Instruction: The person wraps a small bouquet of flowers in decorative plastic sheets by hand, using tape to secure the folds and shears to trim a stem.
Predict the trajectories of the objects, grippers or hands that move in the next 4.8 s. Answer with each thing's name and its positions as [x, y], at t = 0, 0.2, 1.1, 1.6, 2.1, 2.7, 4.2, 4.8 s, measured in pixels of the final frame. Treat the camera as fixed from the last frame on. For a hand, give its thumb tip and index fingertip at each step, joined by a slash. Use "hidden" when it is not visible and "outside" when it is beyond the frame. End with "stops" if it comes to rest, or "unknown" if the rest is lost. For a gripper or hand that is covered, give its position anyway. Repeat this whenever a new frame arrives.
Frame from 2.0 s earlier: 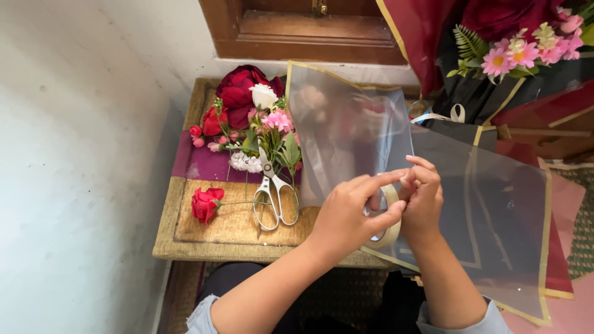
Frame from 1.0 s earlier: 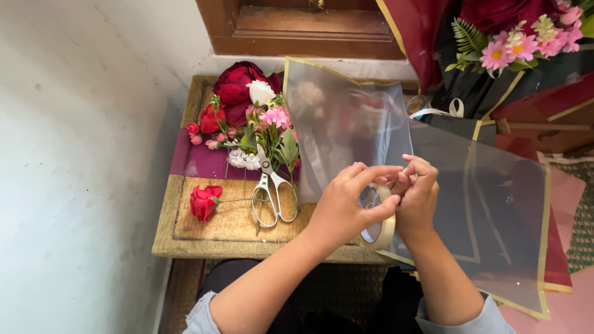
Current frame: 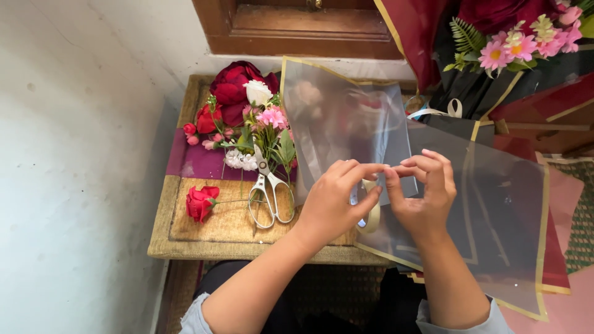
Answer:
roll of clear tape: [368, 206] [367, 203] [236, 189] [177, 168] [164, 162] [192, 161] [188, 148] [180, 179]
silver scissors: [266, 182] [266, 182] [266, 182] [262, 174] [254, 173] [296, 176] [277, 167] [270, 182]
left hand: [378, 190]/[384, 170] [377, 190]/[383, 170] [267, 159]/[259, 124] [210, 155]/[200, 130] [194, 152]/[189, 127] [213, 148]/[218, 129] [214, 150]/[212, 119] [245, 157]/[246, 134]
right hand: [386, 169]/[404, 168] [387, 169]/[403, 169] [314, 172]/[306, 168] [260, 198]/[273, 197] [257, 200]/[280, 199] [291, 215]/[329, 201] [278, 188]/[302, 190] [270, 173]/[277, 171]

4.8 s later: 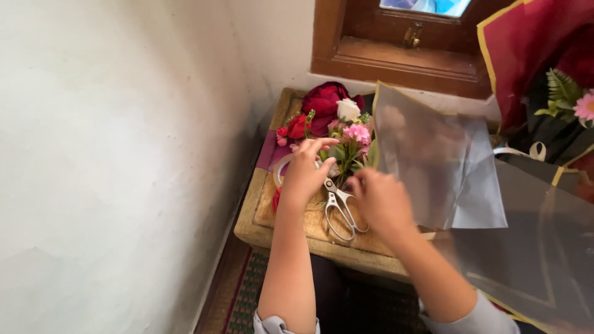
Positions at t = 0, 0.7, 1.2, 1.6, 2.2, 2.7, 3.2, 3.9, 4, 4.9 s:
roll of clear tape: [286, 171] [320, 166] stops
folded translucent gold-edged wrapping sheet: [434, 161] [434, 161] [442, 158] [446, 156] [440, 151] [436, 150] [431, 151] stops
left hand: [333, 163]/[338, 144] [429, 187]/[442, 173] [371, 177]/[370, 158] [411, 187]/[422, 160] [421, 197]/[435, 166] [418, 196]/[430, 184] stops
right hand: [351, 182]/[356, 182] [445, 169]/[450, 170] [496, 182]/[529, 178] [487, 182]/[505, 161] [450, 175]/[468, 158] [444, 175]/[451, 162] [439, 167]/[434, 170] [425, 171]/[421, 174] [423, 170]/[420, 174] [416, 171]/[419, 174]

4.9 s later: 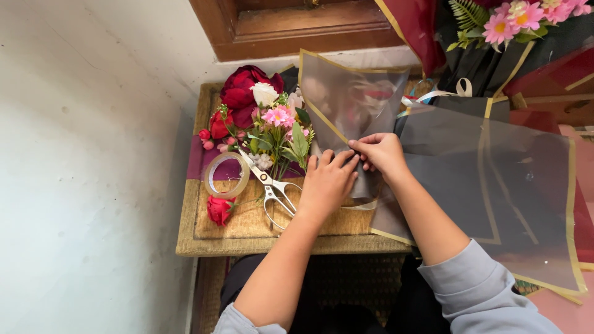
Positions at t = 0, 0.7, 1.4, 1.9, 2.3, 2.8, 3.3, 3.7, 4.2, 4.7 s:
left hand: [355, 174]/[358, 159] [353, 176]/[355, 160] [354, 176]/[354, 162] [356, 156]/[343, 139] [349, 144]/[346, 130] [343, 142]/[342, 129] [337, 143]/[344, 129] [346, 142]/[344, 128] stops
right hand: [350, 143]/[357, 144] [357, 138]/[365, 136] [356, 141]/[367, 136] [364, 138]/[366, 135] [357, 144]/[365, 142] [356, 141]/[360, 140] [355, 144]/[359, 141] [354, 143]/[358, 141] [355, 137]/[358, 138] [359, 135]/[358, 136]

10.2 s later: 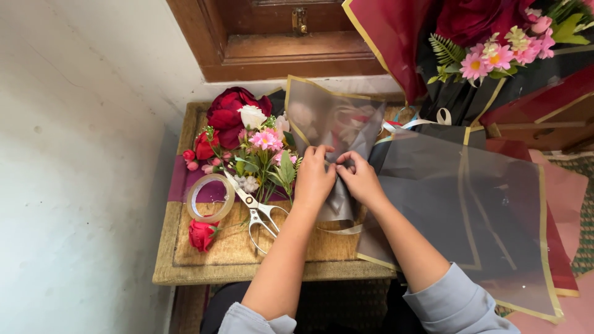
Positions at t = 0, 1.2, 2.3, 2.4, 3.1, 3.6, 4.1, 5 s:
folded translucent gold-edged wrapping sheet: [334, 146] [335, 146] [333, 144] [333, 144] [336, 146] [322, 123] [299, 119] [296, 126]
left hand: [333, 166]/[331, 153] [326, 166]/[332, 153] [328, 171]/[334, 154] [319, 173]/[323, 154] [327, 181]/[303, 144] [299, 151]/[294, 140] [318, 168]/[269, 138] [295, 165]/[260, 139]
right hand: [341, 167]/[339, 162] [351, 167]/[340, 162] [354, 163]/[352, 155] [364, 169]/[362, 160] [372, 174]/[381, 163] [363, 164]/[374, 137] [350, 164]/[367, 135] [333, 183]/[359, 159]

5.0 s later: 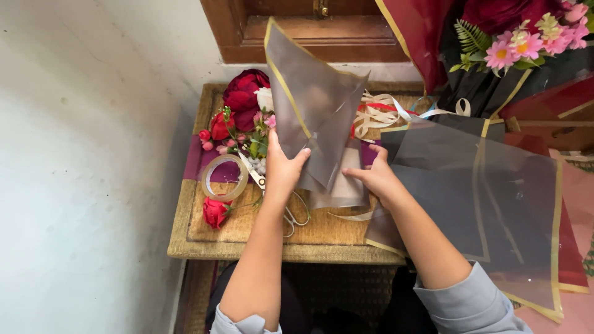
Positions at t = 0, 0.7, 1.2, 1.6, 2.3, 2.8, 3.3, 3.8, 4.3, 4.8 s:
folded translucent gold-edged wrapping sheet: [313, 109] [307, 117] [351, 128] [350, 121] [353, 116] stops
white foam block wrapped in translucent film: [342, 178] [357, 173] [416, 165] [408, 150] [356, 163] [353, 161] [359, 156] [361, 175] [358, 190] [357, 189]
left hand: [310, 148]/[277, 121] [351, 190]/[349, 143] [357, 197]/[363, 157] [358, 177]/[369, 144] [340, 167]/[324, 145] [336, 164]/[322, 144] [344, 164]/[326, 131] [324, 173]/[339, 167] [331, 179]/[327, 178] [343, 197]/[331, 192]
right hand: [346, 169]/[373, 147] [352, 165]/[379, 137] [418, 160]/[449, 124] [415, 147]/[458, 112] [370, 159]/[391, 142] [369, 161]/[388, 141] [377, 167]/[397, 124] [400, 188]/[372, 162] [392, 181]/[379, 158] [362, 192]/[356, 163]

